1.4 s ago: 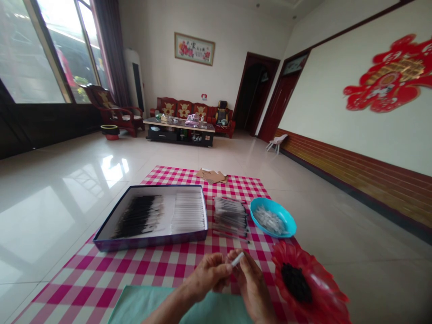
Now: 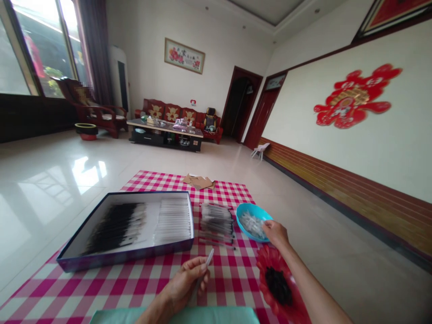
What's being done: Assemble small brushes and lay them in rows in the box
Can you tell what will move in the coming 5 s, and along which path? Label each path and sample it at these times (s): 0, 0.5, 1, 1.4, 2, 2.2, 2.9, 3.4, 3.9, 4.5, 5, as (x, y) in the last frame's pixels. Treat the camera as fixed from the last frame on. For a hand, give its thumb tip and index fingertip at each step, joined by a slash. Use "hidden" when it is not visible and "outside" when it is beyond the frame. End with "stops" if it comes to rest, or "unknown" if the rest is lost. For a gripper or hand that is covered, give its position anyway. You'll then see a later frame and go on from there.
translucent white pen-like barrel: (203, 271) (203, 274) (176, 228) (175, 235) (175, 235) hidden hidden hidden hidden hidden hidden
translucent white pen-like barrel: (217, 244) (217, 244) (217, 244) (217, 244) (217, 249) (215, 254) (206, 252) (203, 256) (198, 268) (197, 262) (195, 263)
small clear plastic cap: hidden hidden hidden hidden (203, 246) (202, 252) (192, 240) (180, 253) (173, 276) (173, 269) (172, 268)
left hand: (208, 266)/(209, 266) (207, 269)/(207, 270) (181, 227)/(184, 225) (177, 234)/(181, 232) (179, 236)/(180, 233) (184, 228)/(185, 228) (208, 243)/(207, 245) (201, 254)/(201, 262) (206, 264)/(208, 268) (208, 262)/(209, 263) (208, 261)/(209, 263)
right hand: (263, 223)/(263, 226) (227, 248)/(226, 243) (222, 260)/(220, 254) (225, 259)/(222, 252) (228, 258)/(226, 248) (227, 257)/(225, 253) (217, 261)/(214, 258) (223, 259)/(221, 256) (218, 259)/(215, 265) (219, 258)/(215, 254) (216, 263)/(215, 253)

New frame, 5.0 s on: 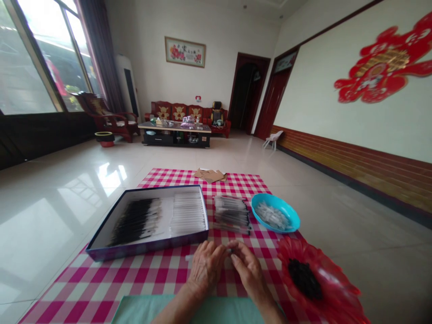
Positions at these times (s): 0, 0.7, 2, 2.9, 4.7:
translucent white pen-like barrel: (212, 254) (212, 253) (213, 255) (212, 257) (186, 234)
small clear plastic cap: (190, 258) (190, 259) (190, 259) (191, 261) (153, 242)
left hand: (225, 251)/(226, 254) (224, 252)/(225, 255) (222, 252)/(223, 256) (225, 253)/(226, 257) (195, 236)/(195, 238)
right hand: (234, 253)/(231, 244) (234, 251)/(233, 243) (241, 248)/(239, 245) (239, 254)/(235, 247) (245, 251)/(242, 249)

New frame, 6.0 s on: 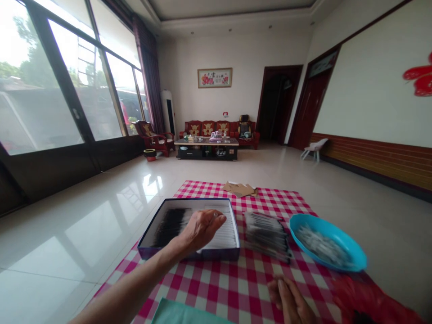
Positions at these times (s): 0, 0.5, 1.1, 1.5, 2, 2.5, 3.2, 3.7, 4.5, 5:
translucent white pen-like barrel: (206, 219) (250, 272) (251, 280) (256, 289) (264, 306) (257, 287) (270, 300) (267, 299) (269, 316) (261, 296)
small clear plastic cap: hidden (267, 284) (270, 285) (275, 286) (279, 297) (277, 282) (284, 288) (285, 289) (318, 284) (329, 237)
left hand: (222, 218)/(221, 223) (235, 248)/(241, 257) (263, 284)/(262, 286) (265, 287)/(267, 295) (271, 296)/(271, 314) (265, 286)/(266, 296) (276, 295)/(274, 313) (277, 293)/(278, 313) (280, 304)/outside (271, 293)/(270, 296)
right hand: (281, 281)/(276, 278) (275, 286)/(266, 280) (276, 282)/(273, 286) (279, 282)/(275, 284) (284, 289)/(275, 289) (277, 281)/(274, 280) (289, 289)/(279, 284) (287, 284)/(278, 276) (319, 286)/(308, 275) (330, 239)/(323, 237)

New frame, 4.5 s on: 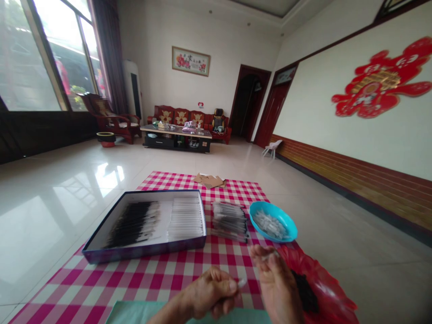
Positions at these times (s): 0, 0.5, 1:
translucent white pen-like barrel: (228, 291) (223, 275) (223, 273)
small clear plastic cap: (267, 257) (277, 218) hidden
left hand: (238, 278)/(237, 301) (231, 271)/(230, 273) (230, 264)/(232, 268)
right hand: (268, 257)/(261, 250) (278, 220)/(273, 218) (267, 215)/(264, 212)

